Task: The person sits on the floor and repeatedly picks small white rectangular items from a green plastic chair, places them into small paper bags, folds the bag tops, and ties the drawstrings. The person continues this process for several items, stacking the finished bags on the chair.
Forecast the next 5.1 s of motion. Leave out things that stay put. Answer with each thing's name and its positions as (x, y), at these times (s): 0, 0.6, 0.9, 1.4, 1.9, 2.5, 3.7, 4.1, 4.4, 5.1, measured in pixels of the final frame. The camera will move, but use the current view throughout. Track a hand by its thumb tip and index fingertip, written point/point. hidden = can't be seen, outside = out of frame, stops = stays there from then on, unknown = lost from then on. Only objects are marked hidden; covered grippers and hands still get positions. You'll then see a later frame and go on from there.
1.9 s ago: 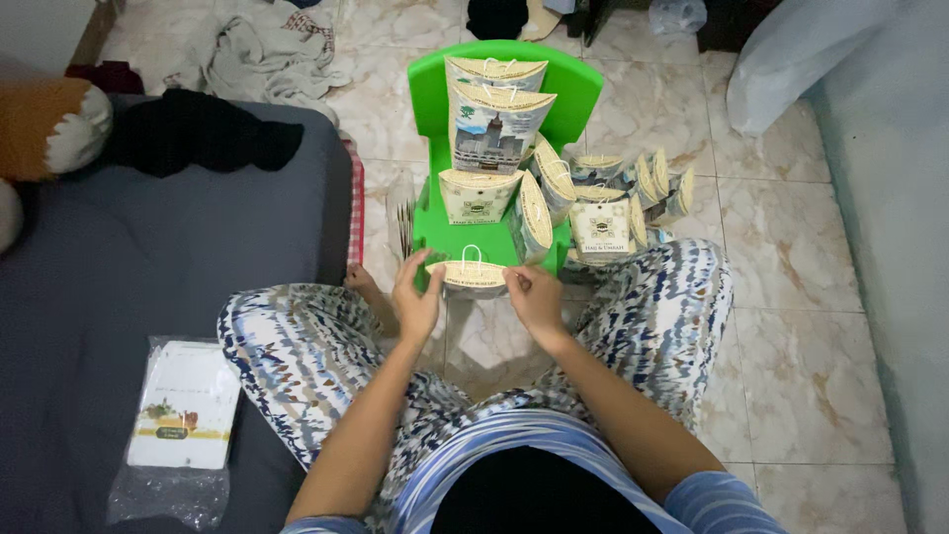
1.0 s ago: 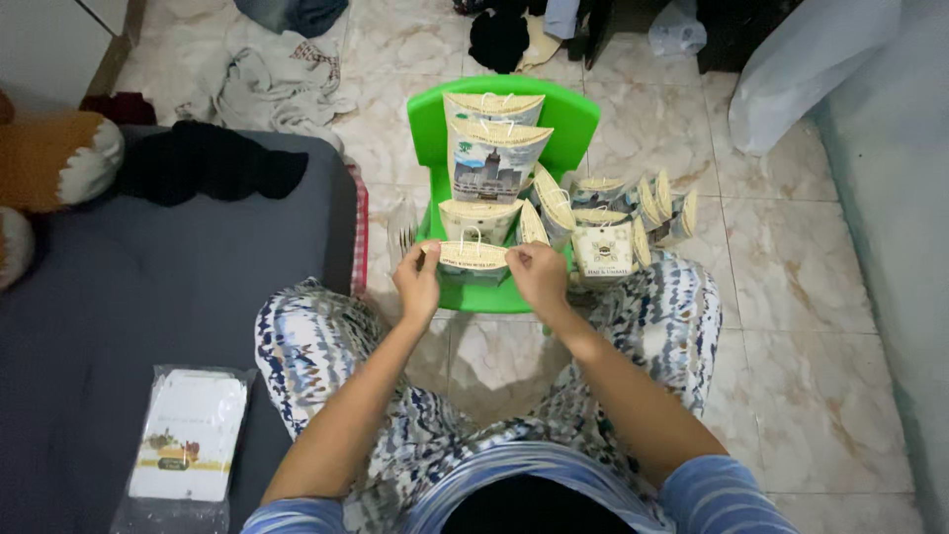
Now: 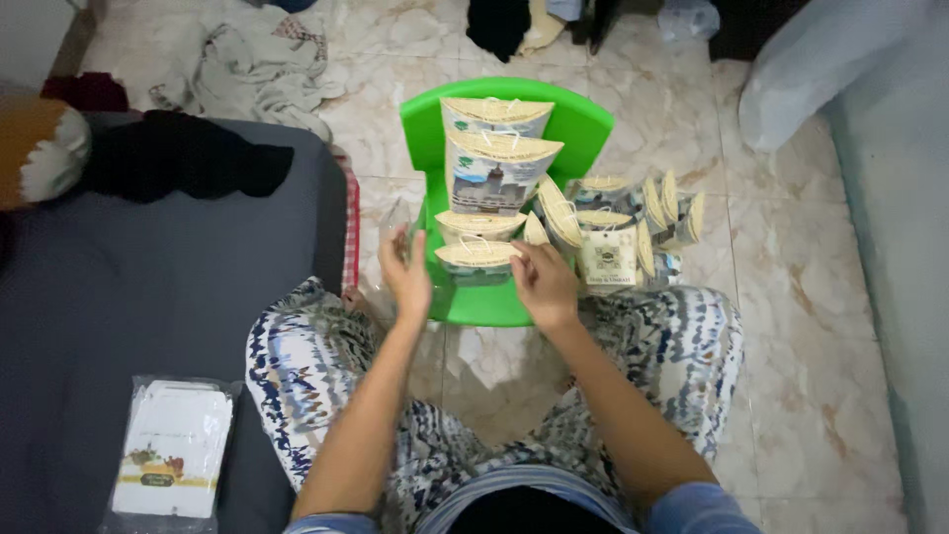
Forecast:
printed cream paper gift bag with white bottom flaps: hidden hidden hidden hidden hidden (408, 236) (535, 327) (526, 319) stops
left hand: (420, 235)/(403, 226) (388, 287)/(382, 266) (382, 277)/(380, 273) (387, 278)/(387, 275) (388, 273)/(382, 266) (405, 266)/(381, 229) (561, 389)/(495, 280) (543, 347)/(522, 286) (535, 334)/(525, 295) (530, 326)/(515, 294)
right hand: (513, 259)/(515, 243) (406, 258)/(391, 250) (395, 252)/(392, 250) (391, 225)/(395, 228) (384, 232)/(390, 232) (413, 208)/(420, 198) (573, 352)/(569, 270) (535, 359)/(543, 287) (535, 340)/(538, 306) (529, 329)/(533, 306)

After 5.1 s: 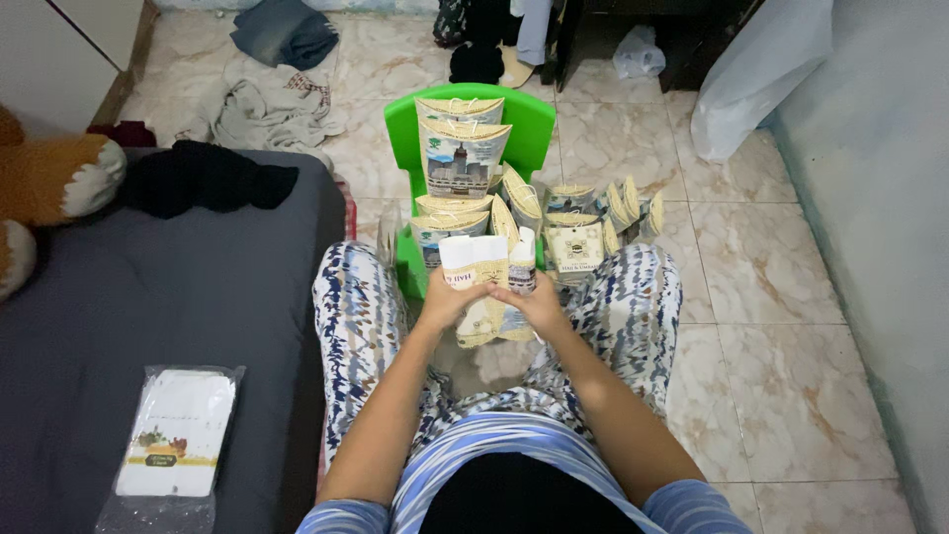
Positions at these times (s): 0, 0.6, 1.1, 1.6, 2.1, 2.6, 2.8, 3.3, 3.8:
printed cream paper gift bag with white bottom flaps: (491, 286) (476, 265) (479, 281) (479, 282) (480, 281) (480, 255) (506, 259) (502, 298) (487, 257)
left hand: (492, 287)/(479, 263) (482, 288)/(461, 248) (483, 298)/(468, 256) (485, 301)/(472, 257) (486, 300)/(469, 248) (496, 288)/(438, 246) (507, 308)/(466, 256) (501, 326)/(492, 258) (497, 291)/(457, 242)
right hand: (493, 293)/(497, 276) (490, 298)/(499, 265) (490, 297)/(491, 264) (491, 294)/(491, 275) (490, 295)/(494, 289) (474, 313)/(518, 251) (483, 299)/(538, 244) (518, 296)/(508, 263) (489, 304)/(505, 272)

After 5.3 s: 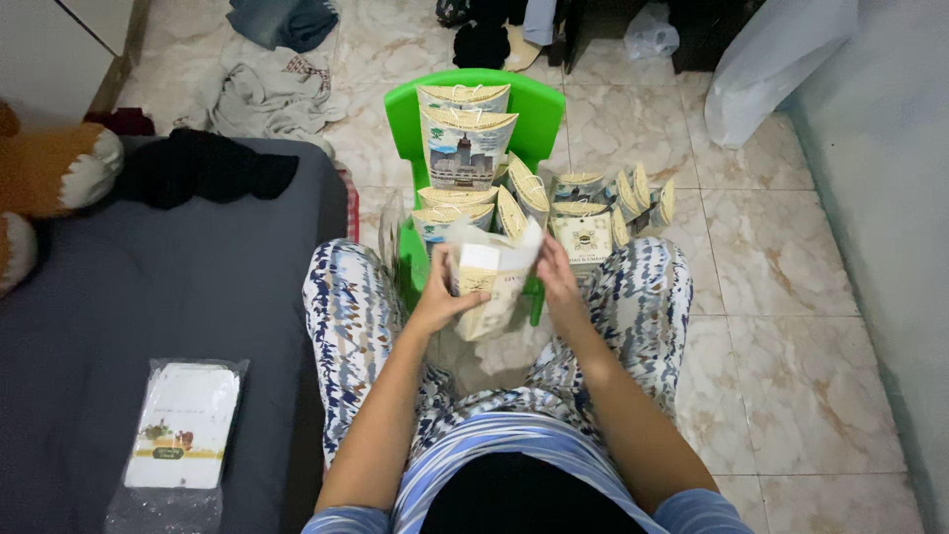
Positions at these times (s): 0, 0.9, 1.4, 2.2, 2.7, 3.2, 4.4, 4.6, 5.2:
left hand: (488, 297)/(463, 251) (472, 298)/(469, 270) (473, 278)/(465, 259) (464, 266)/(444, 246) (466, 270)/(459, 252) (474, 270)/(465, 251) (503, 297)/(474, 247) (482, 299)/(455, 230) (501, 298)/(484, 263)
right hand: (539, 263)/(538, 235) (489, 301)/(501, 283) (503, 278)/(512, 268) (496, 276)/(522, 248) (495, 277)/(508, 258) (479, 301)/(513, 254) (502, 286)/(519, 254) (507, 300)/(509, 266) (511, 280)/(521, 255)

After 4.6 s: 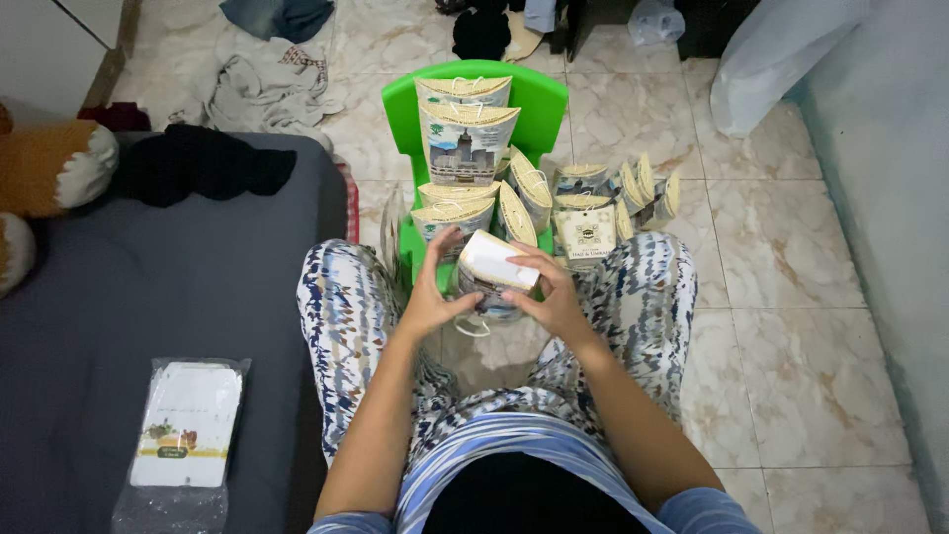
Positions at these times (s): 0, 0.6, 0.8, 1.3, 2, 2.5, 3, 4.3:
printed cream paper gift bag with white bottom flaps: (495, 273) (502, 278) (501, 281) (508, 279) (486, 271) (480, 267) stops
left hand: (481, 298)/(453, 227) (500, 296)/(483, 261) (493, 281)/(482, 264) (510, 311)/(485, 258) (497, 298)/(486, 257) (494, 295)/(489, 259) stops
right hand: (506, 298)/(508, 263) (510, 277)/(520, 252) (510, 279)/(523, 254) (518, 275)/(528, 251) (515, 278)/(525, 280) (516, 281)/(526, 273) (513, 280)/(525, 260) (519, 278)/(520, 280)

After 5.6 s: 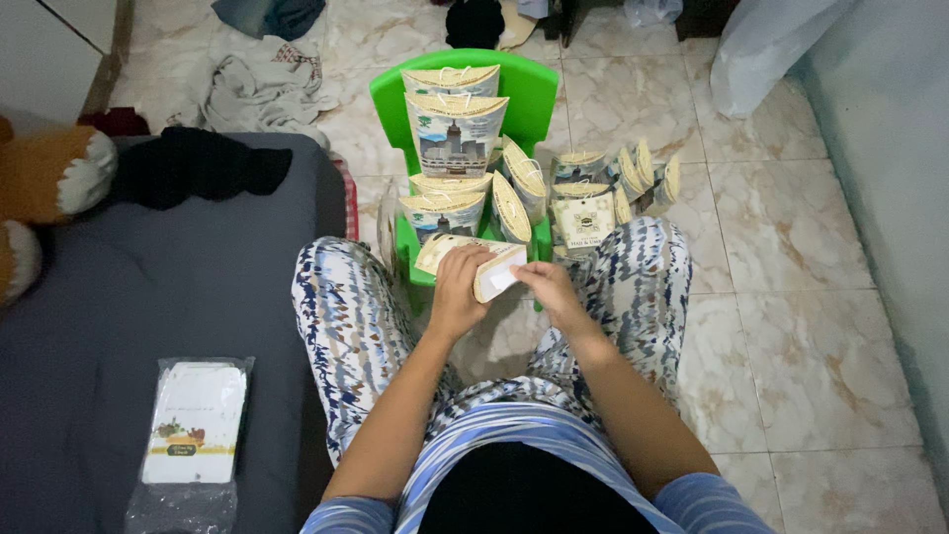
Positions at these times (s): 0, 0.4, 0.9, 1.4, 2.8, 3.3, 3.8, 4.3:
printed cream paper gift bag with white bottom flaps: (474, 264) (486, 264) (485, 267) (477, 262) (492, 273) (455, 260) (463, 248) (488, 253)
left hand: (492, 291)/(491, 255) (492, 281)/(476, 249) (494, 298)/(470, 249) (490, 273)/(468, 247) (488, 273)/(477, 254) (438, 252)/(429, 240) (395, 240)/(419, 229) (423, 252)/(395, 235)
right hand: (516, 269)/(513, 273) (514, 258)/(520, 255) (501, 272)/(506, 242) (506, 266)/(511, 263) (503, 271)/(509, 245) (496, 276)/(505, 234) (499, 271)/(521, 229) (512, 260)/(534, 229)

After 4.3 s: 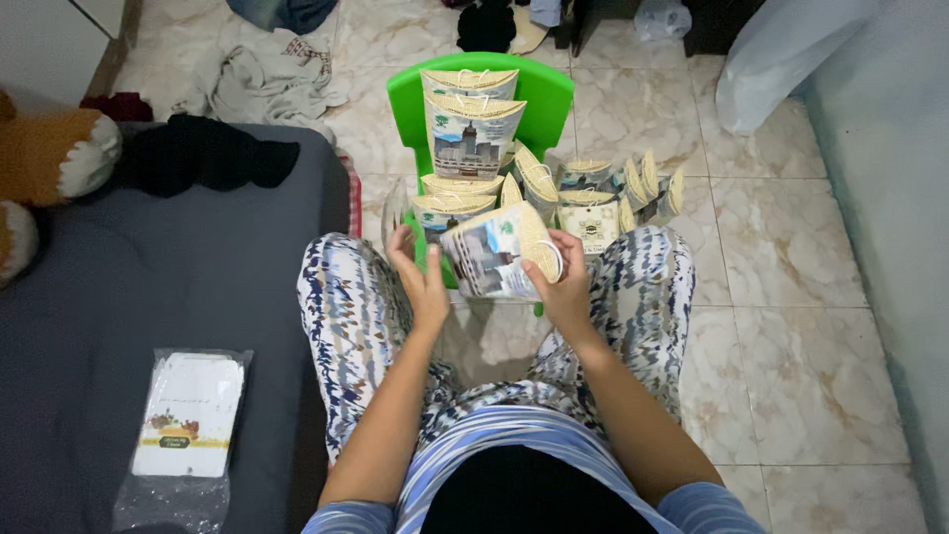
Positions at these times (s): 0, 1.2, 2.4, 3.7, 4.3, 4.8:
printed cream paper gift bag with white bottom flaps: (500, 254) (489, 259) (482, 275) (488, 266) (483, 270) (480, 268)
left hand: (434, 250)/(406, 231) (455, 253)/(451, 252) (468, 265)/(459, 258) (478, 291)/(470, 247) (472, 288)/(472, 254) (468, 280)/(470, 266)
right hand: (524, 262)/(547, 232) (510, 274)/(512, 249) (498, 264)/(510, 257) (523, 259)/(524, 247) (506, 283)/(492, 244) (500, 280)/(490, 261)

